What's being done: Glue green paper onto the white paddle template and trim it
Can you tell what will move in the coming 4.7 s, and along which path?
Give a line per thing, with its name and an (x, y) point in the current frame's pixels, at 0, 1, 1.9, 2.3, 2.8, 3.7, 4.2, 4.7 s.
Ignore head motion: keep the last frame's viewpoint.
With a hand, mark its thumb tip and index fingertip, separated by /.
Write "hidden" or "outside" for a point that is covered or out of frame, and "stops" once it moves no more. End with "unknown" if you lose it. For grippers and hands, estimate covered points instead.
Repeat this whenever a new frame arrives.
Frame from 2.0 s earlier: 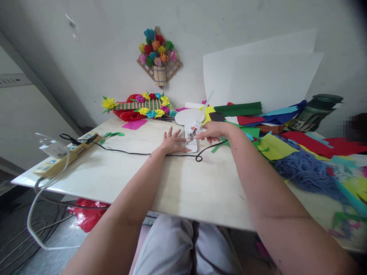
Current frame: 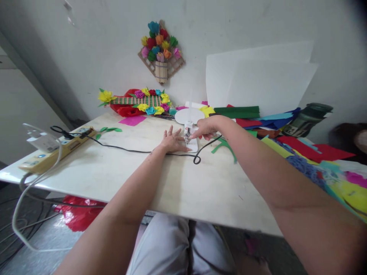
white hot glue gun: (189, 131) (189, 130) (201, 129) (199, 129) (199, 130) (197, 131) stops
right hand: (189, 141)/(202, 139) (188, 141)/(201, 139) (202, 137)/(210, 139) (201, 139)/(207, 139) (200, 140)/(209, 140) (197, 142)/(207, 142) stops

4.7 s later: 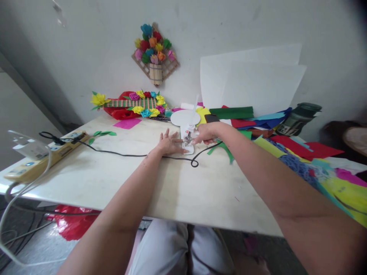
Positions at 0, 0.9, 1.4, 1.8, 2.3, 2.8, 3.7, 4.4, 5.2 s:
white hot glue gun: (190, 133) (199, 131) (198, 132) (197, 133) (196, 133) (191, 134) (191, 134) (201, 126) (203, 131)
right hand: (192, 146)/(202, 144) (199, 141)/(209, 142) (198, 143)/(207, 142) (198, 143)/(205, 143) (196, 144)/(203, 142) (195, 144)/(203, 141) (195, 145)/(202, 141) (199, 139)/(207, 137) (204, 143)/(206, 137)

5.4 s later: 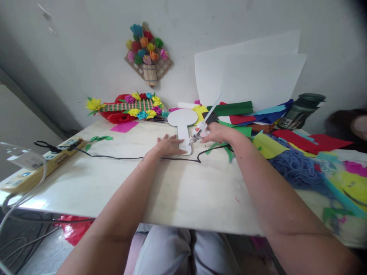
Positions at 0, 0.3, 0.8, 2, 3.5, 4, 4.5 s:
white hot glue gun: (200, 131) (199, 131) (198, 132) (192, 132) (209, 131) (206, 128) (214, 129)
right hand: (201, 143)/(203, 136) (200, 143)/(203, 137) (200, 143)/(203, 137) (198, 143)/(201, 137) (201, 131)/(201, 134) (200, 130)/(199, 134) (204, 128)/(204, 133)

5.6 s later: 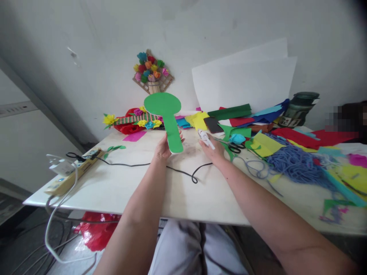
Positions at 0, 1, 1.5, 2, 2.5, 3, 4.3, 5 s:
green and white paddle cutout: (168, 116) (169, 112) (168, 112) (167, 111) (166, 121) (171, 124) stops
left hand: (168, 132)/(176, 130) (170, 132)/(180, 129) (171, 133)/(180, 130) (172, 132)/(181, 131) (178, 138)/(179, 137) (181, 141)/(182, 141) stops
right hand: (201, 141)/(204, 137) (197, 137)/(200, 140) (188, 144)/(195, 145) (187, 146)/(194, 144) (189, 148)/(194, 146) (200, 141)/(204, 143) (202, 150)/(208, 151) (201, 151)/(207, 151)

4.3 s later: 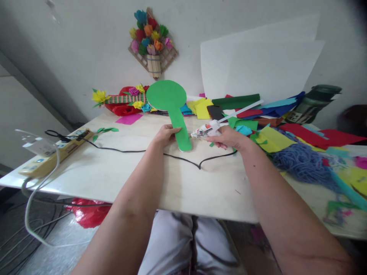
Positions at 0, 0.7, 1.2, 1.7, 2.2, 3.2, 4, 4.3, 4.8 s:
right hand: (205, 139)/(211, 141) (204, 141)/(210, 142) (204, 141)/(209, 141) (203, 143)/(207, 141) (202, 143)/(206, 141) stops

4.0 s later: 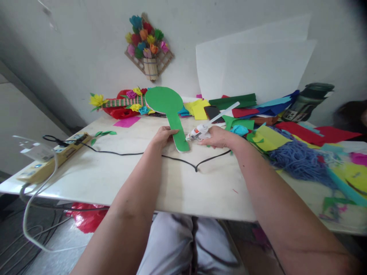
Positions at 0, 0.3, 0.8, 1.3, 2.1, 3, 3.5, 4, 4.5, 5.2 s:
white hot glue gun: (200, 131) (200, 131) (200, 131) (200, 132) (208, 125) (214, 121) (202, 122) (203, 120) (209, 118) (211, 117)
green and white paddle cutout: (171, 112) (171, 112) (171, 113) (172, 112) (169, 111) (187, 121) (185, 121) (184, 116) (177, 113) (153, 137)
left hand: (180, 131)/(180, 130) (180, 131)/(180, 130) (180, 131)/(179, 131) (180, 132)/(179, 131) (179, 130)/(179, 130) (184, 142)/(179, 125) (184, 151)/(180, 128) (189, 148)/(181, 123) (184, 142)/(181, 113) (176, 144)/(174, 130)
right hand: (198, 144)/(200, 139) (198, 144)/(200, 140) (198, 144)/(201, 140) (197, 145)/(201, 141) (203, 137)/(210, 138) (206, 129)/(211, 134) (193, 125)/(194, 128) (191, 128)/(195, 125) (197, 129)/(200, 125) (202, 126)/(205, 126)

